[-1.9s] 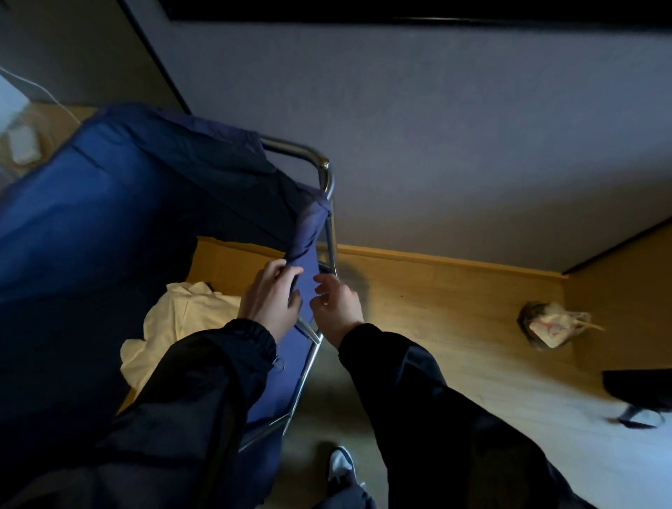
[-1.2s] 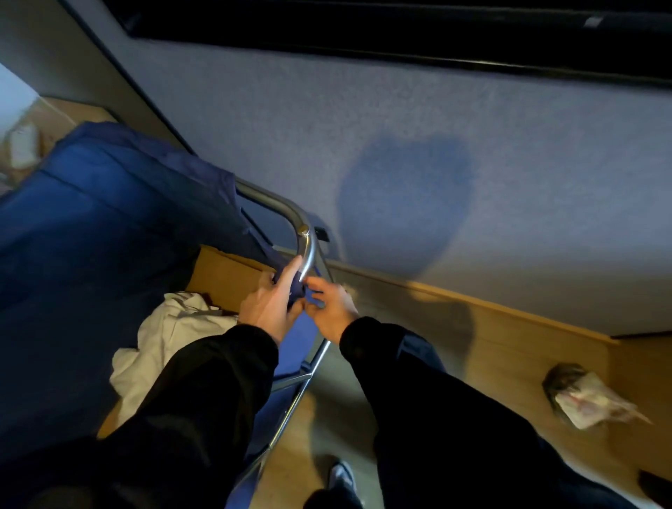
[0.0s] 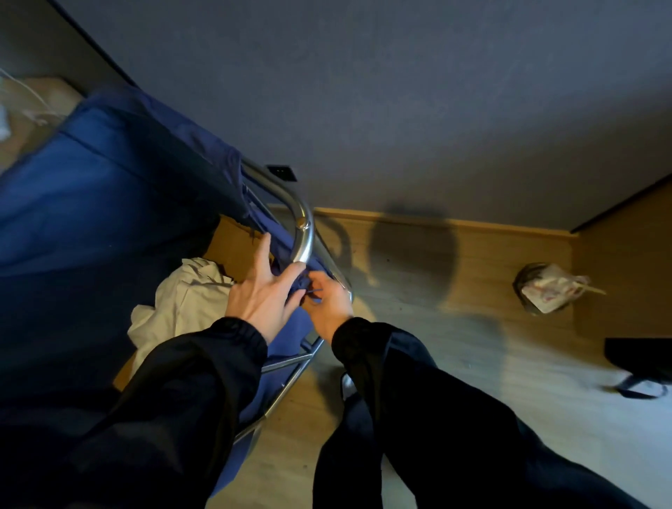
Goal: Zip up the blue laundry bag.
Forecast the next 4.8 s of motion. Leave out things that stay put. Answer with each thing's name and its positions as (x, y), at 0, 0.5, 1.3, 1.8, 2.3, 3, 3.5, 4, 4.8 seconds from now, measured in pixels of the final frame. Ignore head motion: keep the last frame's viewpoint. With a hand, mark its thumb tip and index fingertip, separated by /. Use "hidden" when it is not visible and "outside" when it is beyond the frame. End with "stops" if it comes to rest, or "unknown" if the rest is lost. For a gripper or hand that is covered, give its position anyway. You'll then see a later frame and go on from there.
blue fabric laundry bag: (142, 257) (188, 269) (195, 304) (210, 304) (193, 295) (207, 292) (198, 298) (202, 294) (207, 291)
left hand: (297, 294)/(301, 265) (325, 313)/(322, 296) (325, 355)/(334, 355) (345, 352)/(330, 349) (315, 342)/(313, 334) (324, 335)/(324, 299) (324, 344)/(321, 332) (334, 348)/(328, 341) (328, 336)/(326, 331)
right hand: (301, 297)/(298, 281) (320, 327)/(324, 311) (324, 349)/(333, 334) (340, 335)/(337, 326) (312, 330)/(314, 307) (314, 327)/(322, 307) (330, 325)/(331, 309) (333, 330)/(335, 313) (328, 326)/(330, 305)

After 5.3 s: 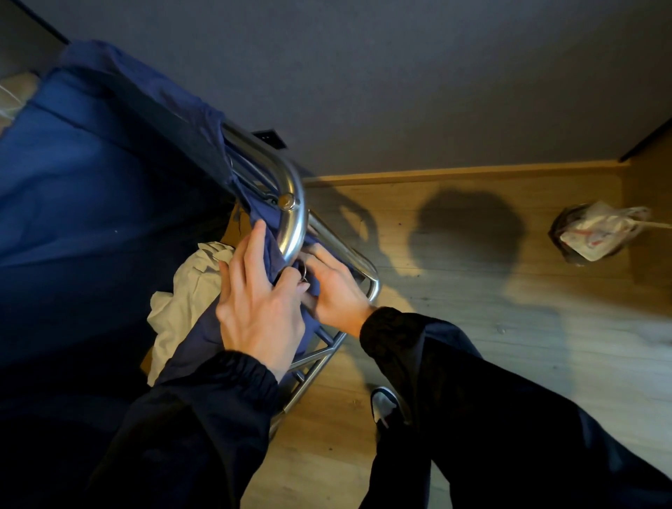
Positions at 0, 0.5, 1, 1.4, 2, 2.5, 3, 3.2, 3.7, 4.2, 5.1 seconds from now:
blue fabric laundry bag: (136, 241) (134, 244) (134, 239) (146, 236) (156, 238) (159, 241) (178, 248) (172, 248) (173, 254) (165, 247) (66, 236)
chrome laundry cart frame: (168, 294) (168, 294) (168, 294) (168, 294) (168, 294) (168, 294) (168, 294) (168, 294) (168, 294) (168, 294) (58, 298)
left hand: (299, 290)/(292, 290) (306, 290)/(288, 291) (304, 295)/(294, 288) (312, 311)/(302, 299) (315, 297)/(304, 294) (308, 293)/(300, 285) (308, 280)/(301, 276) (307, 283)/(296, 271) (302, 285)/(296, 281) (310, 283)/(303, 277) (184, 248)/(175, 245)
right hand: (290, 285)/(290, 248) (308, 280)/(310, 284) (313, 275)/(315, 283) (320, 280)/(323, 288) (324, 285)/(320, 288) (304, 275)/(297, 248) (303, 274)/(292, 249) (301, 275)/(291, 251) (303, 274)/(291, 248) (308, 279)/(292, 266) (305, 197)/(308, 187)

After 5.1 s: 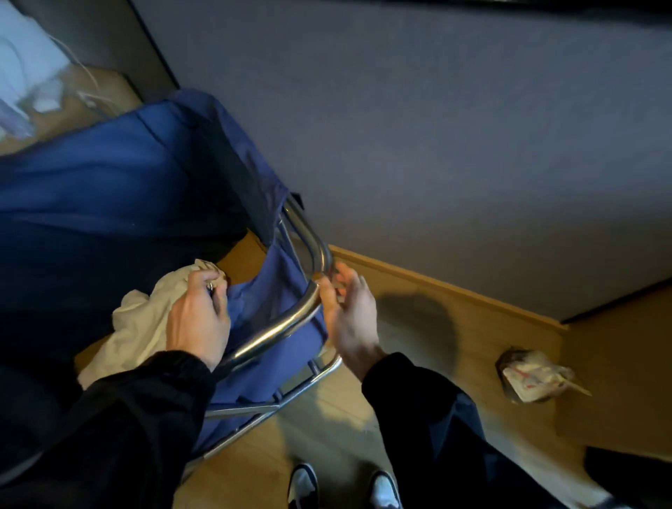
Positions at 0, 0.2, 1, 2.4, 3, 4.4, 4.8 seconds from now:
blue fabric laundry bag: (142, 247) (114, 254) (135, 247) (121, 278) (140, 276) (156, 266) (162, 265)
chrome laundry cart frame: (152, 304) (125, 298) (129, 282) (277, 292) stops
left hand: (221, 284)/(212, 278) (207, 291)/(196, 288) (278, 255)/(263, 227) (309, 296)/(300, 281) (326, 290)/(311, 298) (327, 287)/(312, 297) (317, 291)/(305, 301)
right hand: (324, 278)/(327, 271) (312, 265)/(330, 280) (308, 269)/(298, 273) (310, 327)/(305, 331) (320, 304)/(307, 313) (312, 320)/(316, 317) (308, 313)/(311, 303)

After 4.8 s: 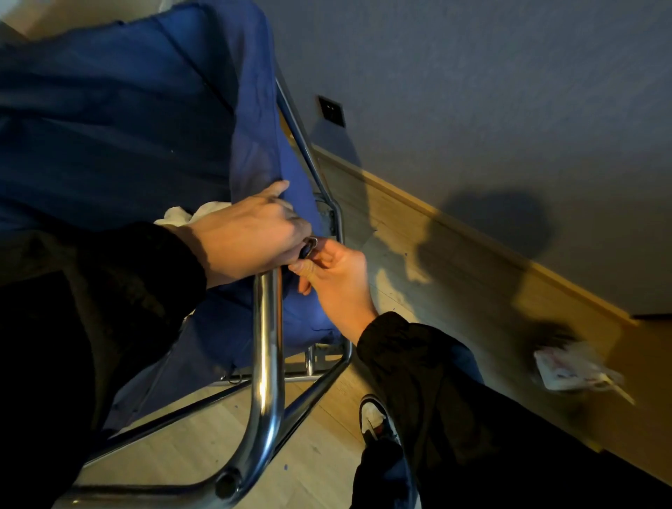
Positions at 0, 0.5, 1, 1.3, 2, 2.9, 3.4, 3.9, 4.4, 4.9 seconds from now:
blue fabric laundry bag: (158, 173) (162, 170) (163, 167) (165, 168) (168, 165) (97, 217) (91, 224) stops
chrome laundry cart frame: (158, 268) (158, 268) (158, 268) (158, 268) (158, 268) (79, 282) (120, 266) stops
left hand: (301, 241)/(284, 251) (310, 232)/(289, 241) (285, 234)/(284, 236) (307, 226)/(292, 234) (293, 239)/(301, 233) (213, 280)/(218, 258) outside outside outside outside
right hand: (291, 264)/(294, 254) (289, 262)/(294, 251) (299, 263)/(294, 243) (299, 256)/(293, 240) (287, 265)/(289, 260) (245, 276)/(239, 244) (36, 397)/(55, 372) outside outside outside

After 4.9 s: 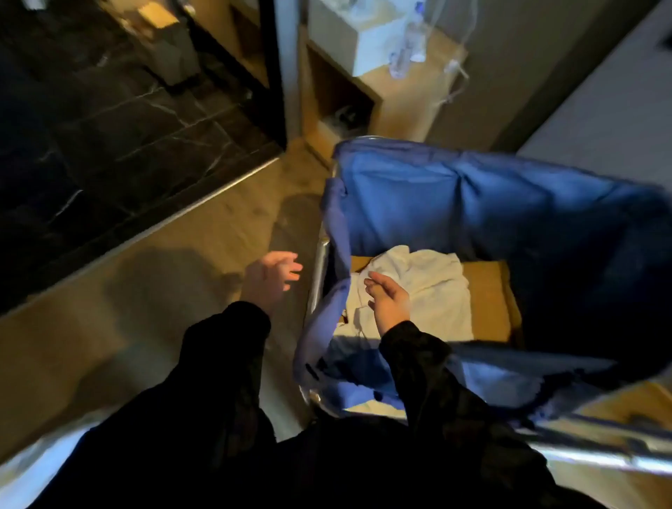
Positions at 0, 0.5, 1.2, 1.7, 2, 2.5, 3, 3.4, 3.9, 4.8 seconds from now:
blue fabric laundry bag: (483, 262) (483, 262) (472, 260) (482, 253) (495, 249) (485, 253) (483, 250) (467, 245) (473, 241) (464, 216)
chrome laundry cart frame: (488, 304) (488, 304) (488, 304) (488, 304) (488, 304) (488, 304) (488, 304) (488, 304) (482, 300) (468, 277)
left hand: (292, 260)/(297, 258) (316, 226)/(321, 231) (416, 262)/(418, 270) (419, 304)/(422, 308) (408, 294)/(436, 284) (410, 241)/(416, 247) (398, 263)/(403, 270) (399, 258)/(442, 274) (409, 223)/(411, 233) (430, 151)/(435, 169)
right hand: (369, 286)/(366, 276) (372, 297)/(378, 289) (407, 367)/(412, 383) (377, 332)/(386, 331) (371, 261)/(370, 269) (380, 248)/(390, 259) (347, 264)/(360, 265) (373, 262)/(388, 261) (382, 224)/(391, 228) (406, 143)/(414, 159)

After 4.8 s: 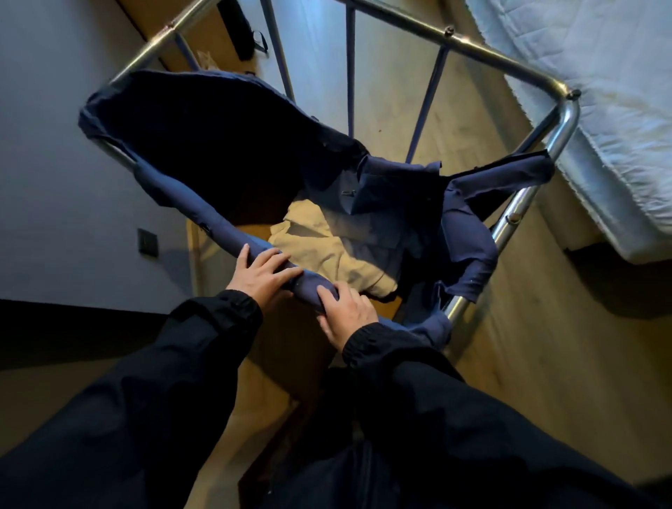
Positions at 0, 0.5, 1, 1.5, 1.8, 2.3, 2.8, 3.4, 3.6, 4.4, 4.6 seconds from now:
blue fabric laundry bag: (304, 199) (310, 204) (351, 198) (401, 192) (409, 192) (391, 176) (379, 179) (379, 181) (384, 191) (393, 208) (391, 200)
chrome laundry cart frame: (331, 163) (336, 153) (374, 154) (417, 142) (418, 146) (407, 144) stops
left hand: (291, 288)/(303, 261) (305, 302)/(319, 277) (376, 311)/(380, 288) (430, 284)/(430, 258) (423, 256)/(421, 241) (376, 152)/(380, 141) (340, 106)/(343, 103) (328, 135)/(327, 141) (321, 158)/(321, 160) (316, 180)/(320, 169) (308, 174)/(309, 167)
right hand: (318, 313)/(322, 286) (335, 329)/(336, 300) (422, 346)/(419, 312) (481, 332)/(476, 299) (458, 288)/(455, 265) (426, 184)/(426, 171) (393, 144)/(393, 136) (392, 174)/(396, 156) (393, 188)/(386, 188) (394, 209)/(386, 203) (382, 197)/(381, 188)

